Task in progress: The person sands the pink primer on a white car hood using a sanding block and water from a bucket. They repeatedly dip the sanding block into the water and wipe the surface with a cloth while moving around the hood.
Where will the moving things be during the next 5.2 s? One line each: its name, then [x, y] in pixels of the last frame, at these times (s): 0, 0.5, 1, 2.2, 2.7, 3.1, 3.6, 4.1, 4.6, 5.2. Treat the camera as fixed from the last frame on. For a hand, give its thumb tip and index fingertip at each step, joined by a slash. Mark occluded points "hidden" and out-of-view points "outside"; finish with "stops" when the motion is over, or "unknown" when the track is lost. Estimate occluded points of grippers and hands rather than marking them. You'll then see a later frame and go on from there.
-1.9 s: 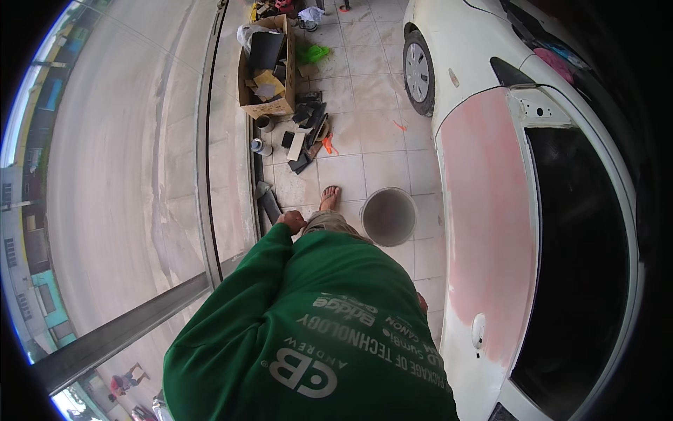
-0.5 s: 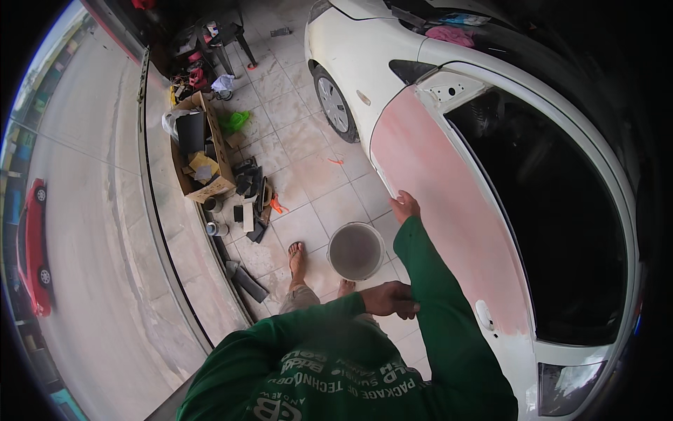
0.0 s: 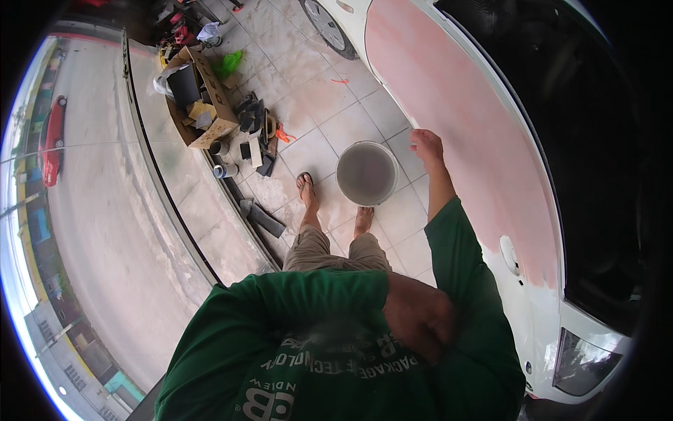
white sanding block: [256, 152] [256, 152] [256, 152] [256, 152] [256, 152] [243, 169] [341, 178] [342, 180] [339, 203] [352, 196]
black sandpaper sheet with yellow backing: [256, 116] [256, 116] [256, 116] [238, 135] [281, 161] [281, 158] [354, 188] [362, 183] [359, 196] [352, 195]
bunch of dark sandpaper scraps: [245, 117] [245, 117] [245, 117] [240, 152] [270, 172] stops
left hand: [432, 351]/[421, 340] [293, 169]/[296, 172] [253, 195]/[256, 197] [245, 153]/[244, 147] [251, 164]/[238, 162] [245, 171]/[244, 171] [332, 174]/[340, 183] [342, 172]/[341, 177] [330, 196]/[346, 197] [353, 212]/[353, 198]
right hand: [405, 132]/[406, 132] [293, 210]/[295, 203] [210, 235]/[217, 236] [258, 174]/[257, 181] [285, 165]/[289, 165] [288, 165]/[292, 161] [361, 198]/[363, 195] [364, 188]/[364, 191] [359, 205]/[361, 207] [346, 189]/[354, 178]

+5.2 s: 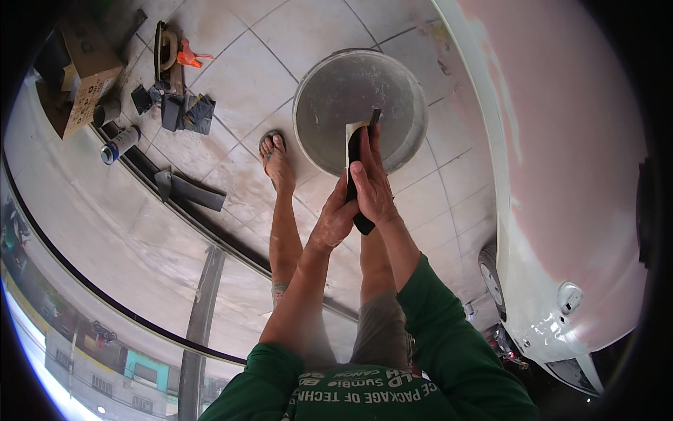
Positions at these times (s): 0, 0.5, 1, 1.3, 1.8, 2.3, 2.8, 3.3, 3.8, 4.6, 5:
white sanding block: [351, 158] [360, 149] [318, 110] [332, 111] [322, 121] [292, 138] [270, 117] [346, 119] [295, 179] [315, 146] [344, 129]
black sandpaper sheet with yellow backing: [361, 174] [363, 177] [353, 138] [359, 145] [346, 167] [326, 178] [315, 166] [355, 134] [315, 166] [342, 153] [365, 134]
purple cloth: hidden hidden hidden hidden hidden hidden hidden [374, 169] [483, 243] outside [409, 129]
left hand: [360, 200]/[353, 165] [354, 213]/[357, 174] [344, 169]/[359, 157] [342, 153]/[341, 138] [344, 151]/[353, 143] [321, 162]/[339, 163] [310, 156]/[328, 149] [343, 95]/[335, 94] [300, 145]/[321, 150] [342, 131]/[333, 117] [353, 108]/[337, 104]
right hand: [347, 163]/[360, 128] [347, 164]/[372, 122] [348, 193]/[368, 153] [352, 192]/[369, 146] [350, 193]/[364, 149] [348, 104]/[357, 102] [364, 145]/[368, 131] [359, 158]/[363, 145] [485, 223]/[503, 227] outside [405, 145]/[391, 138]

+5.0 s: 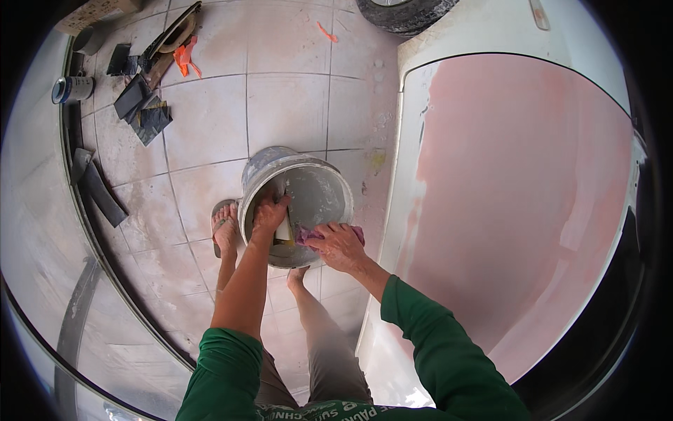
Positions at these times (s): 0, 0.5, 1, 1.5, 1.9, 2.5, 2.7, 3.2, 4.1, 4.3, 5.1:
white sanding block: [282, 219] [272, 241] [466, 290] [436, 228] [446, 282] [391, 292] [426, 343] [440, 342] [444, 287] [458, 334] [404, 260]
black sandpaper sheet with yellow backing: [286, 223] [280, 239] [463, 290] [432, 233] [442, 286] [390, 296] [424, 343] [439, 342] [440, 292] [454, 337] [402, 264]
purple cloth: [329, 237] [331, 300] [546, 329] [550, 325] [553, 330] [557, 291] [560, 294] [560, 300] [545, 311] stops
left hand: [287, 198]/[274, 186] [269, 224]/[274, 213] [475, 296]/[464, 266] [460, 237]/[446, 214] [448, 289]/[442, 269] [408, 300]/[403, 285] [425, 346]/[423, 335] [438, 345]/[436, 332] [453, 293]/[441, 272] [467, 335]/[460, 317] [417, 268]/[409, 249]
right hand: [321, 248]/[312, 239] [325, 309]/[334, 298] [542, 334]/[547, 335] [559, 327]/[566, 320] [559, 330]/[560, 323] [572, 299]/[574, 286] [574, 296]/[576, 283] [571, 302]/[573, 289] [561, 310]/[564, 300] stops

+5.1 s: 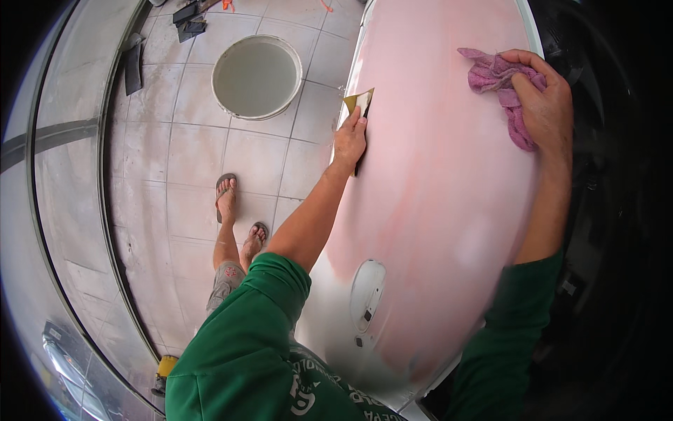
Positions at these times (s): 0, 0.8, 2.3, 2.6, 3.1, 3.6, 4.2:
white sanding block: [359, 121] [391, 229] [439, 124] [426, 88] [432, 54] [443, 38] [431, 8]
black sandpaper sheet with yellow backing: [356, 126] [388, 230] [435, 129] [423, 94] [429, 59] [440, 41] [430, 7]
purple cloth: [502, 89] [531, 124] [522, 137] [520, 131] [513, 131] [512, 141] [511, 138]
left hand: [369, 128]/[366, 118] [395, 235]/[395, 212] [449, 125]/[439, 106] [428, 87]/[418, 78] [435, 50]/[424, 43] [442, 43]/[435, 33] [446, 10]/outside
right hand: [520, 79]/[509, 63] [547, 113]/[538, 97] [527, 140]/[544, 138] [521, 136]/[537, 131] [517, 142]/[536, 136] [515, 153]/[535, 153] [526, 150]/[538, 137]

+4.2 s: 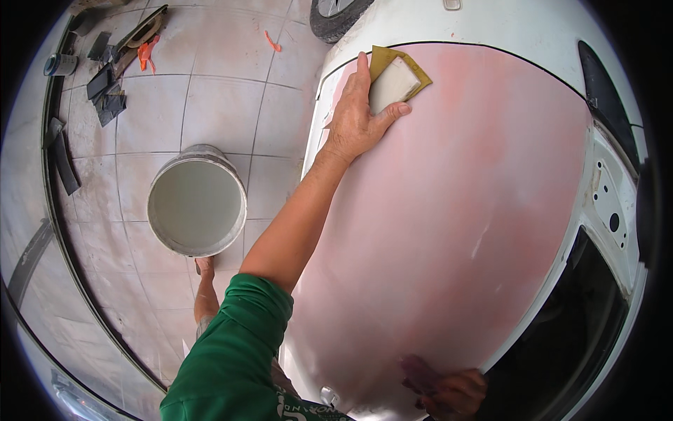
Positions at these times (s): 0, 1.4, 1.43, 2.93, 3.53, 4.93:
white sanding block: [385, 95] [375, 323] [375, 320] [368, 215] [384, 266] [381, 242]
black sandpaper sheet with yellow backing: [383, 93] [370, 314] [370, 311] [360, 218] [378, 256] [381, 228]
left hand: [412, 108]/[379, 61] [390, 319]/[385, 295] [389, 325]/[384, 301] [378, 222]/[363, 197] [393, 285]/[393, 253] [392, 271]/[410, 237]

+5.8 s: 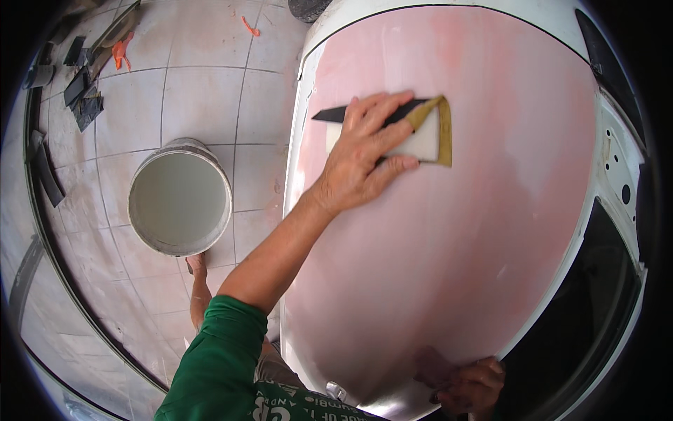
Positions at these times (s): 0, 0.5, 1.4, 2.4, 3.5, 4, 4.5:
white sanding block: [389, 140] [401, 68] [341, 376] [329, 327] [350, 263] [351, 190] [332, 169]
black sandpaper sheet with yellow backing: [389, 124] [393, 63] [340, 370] [327, 322] [345, 264] [346, 204] [335, 173]
purple cloth: [436, 372] [441, 368] [457, 357] [498, 312] [457, 357] [442, 370] [438, 370]
left hand: [414, 164]/[415, 123] [419, 82]/[408, 42] [351, 391]/[358, 380] [333, 334]/[327, 316] [355, 278]/[345, 247] [372, 207]/[357, 166] [359, 170]/[333, 145]
right hand: [435, 390]/[454, 390] [438, 386]/[457, 387] [469, 355]/[475, 351] [519, 318]/[514, 300] [472, 356]/[478, 354] [453, 367]/[465, 372] [446, 370]/[460, 375]

